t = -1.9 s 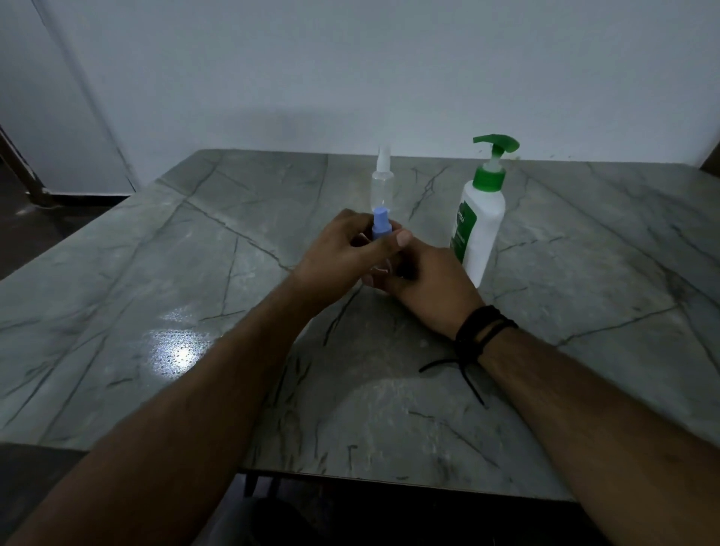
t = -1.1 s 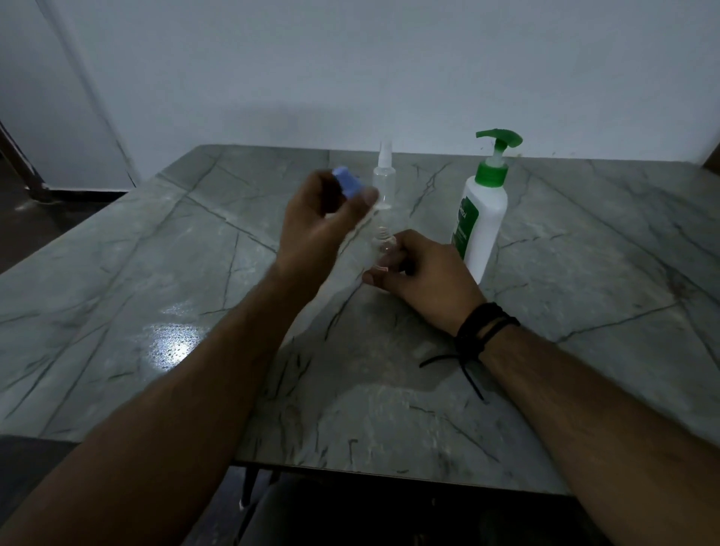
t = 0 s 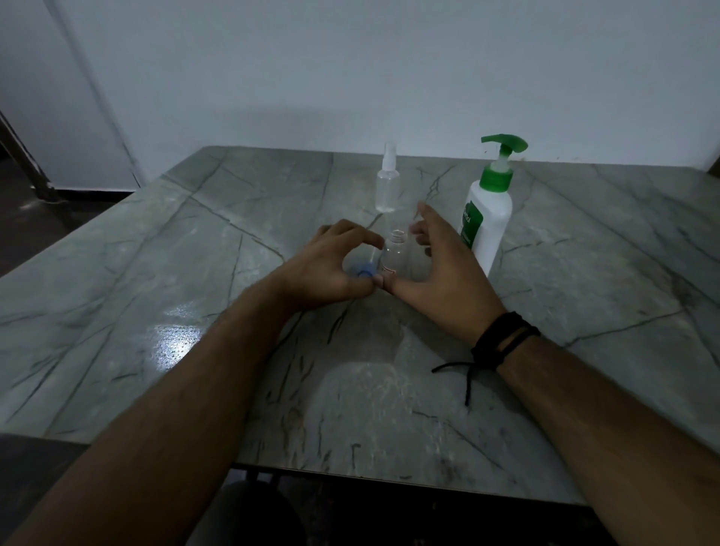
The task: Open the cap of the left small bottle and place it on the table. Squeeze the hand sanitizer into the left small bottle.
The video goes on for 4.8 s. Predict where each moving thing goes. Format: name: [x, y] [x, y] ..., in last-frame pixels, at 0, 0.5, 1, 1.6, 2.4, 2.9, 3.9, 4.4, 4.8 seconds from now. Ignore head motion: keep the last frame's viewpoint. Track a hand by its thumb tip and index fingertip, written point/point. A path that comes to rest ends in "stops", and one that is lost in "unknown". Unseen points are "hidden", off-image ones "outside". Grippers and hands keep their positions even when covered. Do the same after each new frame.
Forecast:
white sanitizer bottle with green pump: [486, 222] [486, 222] [463, 229] [461, 257] stops
left hand: [382, 280]/[385, 242] [411, 270]/[398, 257] [406, 262]/[393, 249] [408, 257]/[394, 243] [412, 260]/[393, 251] stops
right hand: [372, 275]/[417, 202] [480, 176]/[586, 76] [432, 228]/[459, 131] [433, 261]/[417, 175] [426, 258]/[412, 182] [424, 259]/[410, 189] stops

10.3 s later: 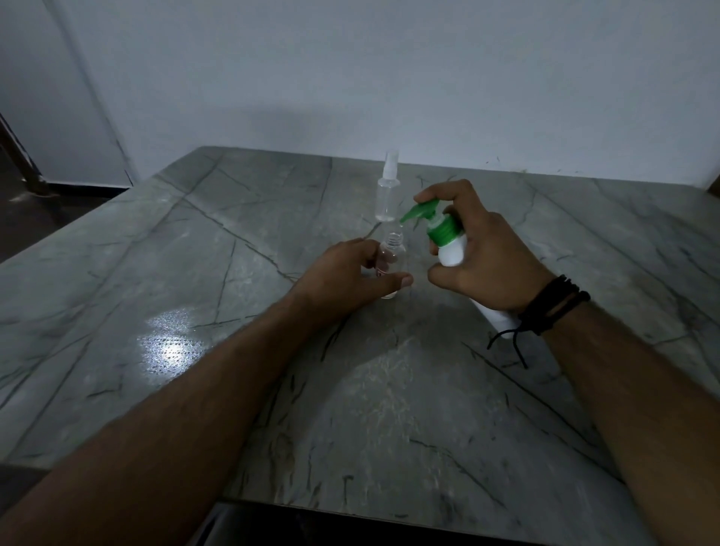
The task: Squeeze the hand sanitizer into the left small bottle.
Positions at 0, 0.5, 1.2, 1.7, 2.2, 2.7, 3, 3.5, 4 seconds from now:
left hand: [410, 277]/[393, 259] [392, 269]/[393, 235] [393, 267]/[395, 247] [393, 266]/[395, 247] [395, 265]/[392, 243] stops

